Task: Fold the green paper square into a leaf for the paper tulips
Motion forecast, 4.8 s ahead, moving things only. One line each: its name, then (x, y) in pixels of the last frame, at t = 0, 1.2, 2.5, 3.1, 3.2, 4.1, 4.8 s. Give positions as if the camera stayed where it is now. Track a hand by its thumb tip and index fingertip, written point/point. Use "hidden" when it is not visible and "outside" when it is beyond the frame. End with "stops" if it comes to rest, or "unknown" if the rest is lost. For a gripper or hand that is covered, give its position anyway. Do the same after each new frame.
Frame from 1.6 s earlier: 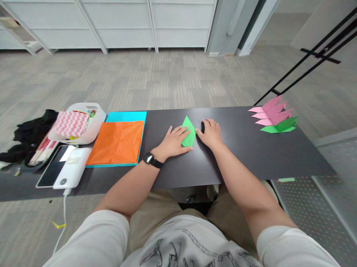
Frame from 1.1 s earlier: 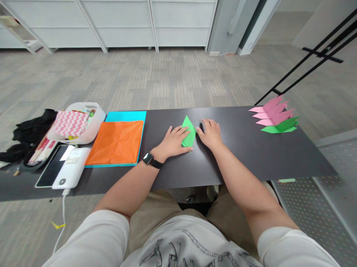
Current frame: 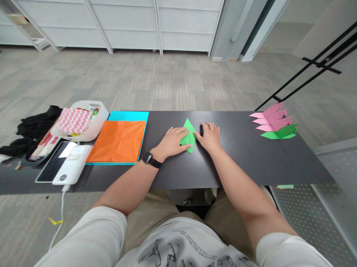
left hand: (190, 145)/(190, 132) (181, 142)/(185, 142) (185, 140)/(182, 138) (184, 138)/(182, 136) (183, 136)/(182, 134) (187, 151)/(189, 140) (185, 154)/(189, 146)
right hand: (195, 133)/(201, 125) (198, 134)/(191, 137) (193, 143)/(190, 140) (192, 142)/(186, 142) (192, 142)/(186, 142) (194, 138)/(188, 138) (194, 138)/(187, 137)

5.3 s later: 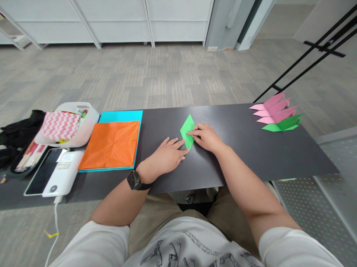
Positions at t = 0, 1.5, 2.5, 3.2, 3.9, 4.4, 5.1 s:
left hand: (182, 157)/(188, 153) (182, 148)/(185, 147) (184, 149)/(188, 143) (185, 141)/(186, 140) (183, 138)/(182, 132) (182, 137)/(183, 135) (179, 135)/(183, 137)
right hand: (192, 136)/(185, 135) (191, 138)/(186, 134) (191, 138)/(186, 134) (194, 133)/(192, 128) (193, 136)/(189, 133) (191, 137)/(186, 133) (193, 135)/(186, 136)

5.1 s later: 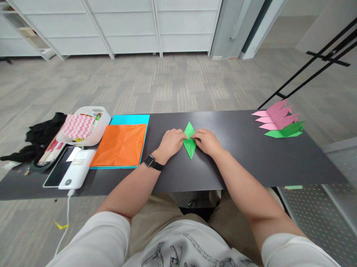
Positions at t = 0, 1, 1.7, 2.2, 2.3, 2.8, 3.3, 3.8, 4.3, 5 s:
left hand: (183, 138)/(186, 140) (183, 147)/(189, 144) (184, 148)/(189, 145) (185, 146)/(187, 141) (186, 144)/(186, 139) (184, 140)/(185, 138) (184, 139)/(188, 137) (186, 141)/(188, 133) (187, 140)/(189, 131) (189, 139)/(189, 131)
right hand: (195, 138)/(189, 140) (200, 139)/(193, 141) (197, 140)/(191, 141) (203, 138)/(196, 141) (201, 139)/(193, 139) (195, 141)/(190, 139) (194, 140)/(189, 140) (197, 136)/(191, 134) (196, 136)/(191, 133) (198, 143)/(195, 140)

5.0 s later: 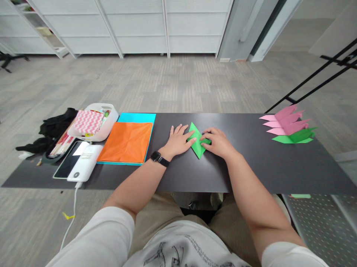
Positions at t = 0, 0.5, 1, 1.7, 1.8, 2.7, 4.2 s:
left hand: (195, 139)/(195, 132) (195, 137)/(192, 143) (192, 147)/(197, 145) (199, 159)/(199, 143) (199, 160)/(199, 143) (190, 149)/(191, 148) (188, 138)/(189, 137)
right hand: (203, 144)/(200, 141) (203, 142)/(199, 138) (202, 141)/(200, 143) (201, 153)/(199, 143) (201, 153)/(199, 143) (203, 148)/(199, 142) (199, 139)/(201, 143)

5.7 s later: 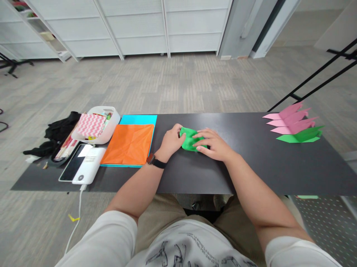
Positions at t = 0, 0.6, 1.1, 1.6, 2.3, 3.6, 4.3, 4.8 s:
green folded paper: (190, 139) (190, 138) (194, 135) (195, 137) (196, 138) (197, 136) (194, 135) (196, 133)
left hand: (184, 134)/(183, 132) (181, 131)/(180, 125) (188, 139)/(188, 140) (192, 151)/(194, 147) (191, 151)/(192, 150) (187, 141)/(185, 145) (186, 141)/(187, 138) (191, 144)/(197, 143)
right hand: (196, 148)/(193, 149) (196, 152)/(196, 153) (207, 137)/(205, 138) (207, 135)/(204, 136) (207, 139)/(204, 140) (211, 135)/(208, 132) (201, 145)/(196, 142) (202, 146)/(197, 143)

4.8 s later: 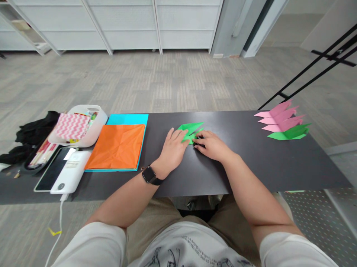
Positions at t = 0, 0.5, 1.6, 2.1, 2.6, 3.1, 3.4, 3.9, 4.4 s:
left hand: (185, 144)/(190, 143) (193, 153)/(195, 146) (192, 153)/(195, 146) (194, 153)/(196, 141) (191, 152)/(186, 146) (182, 153)/(175, 148) (180, 154)/(173, 149) (184, 151)/(175, 156) (194, 157)/(192, 142)
right hand: (196, 146)/(191, 143) (196, 145)/(191, 145) (207, 129)/(204, 128) (196, 140)/(191, 140) stops

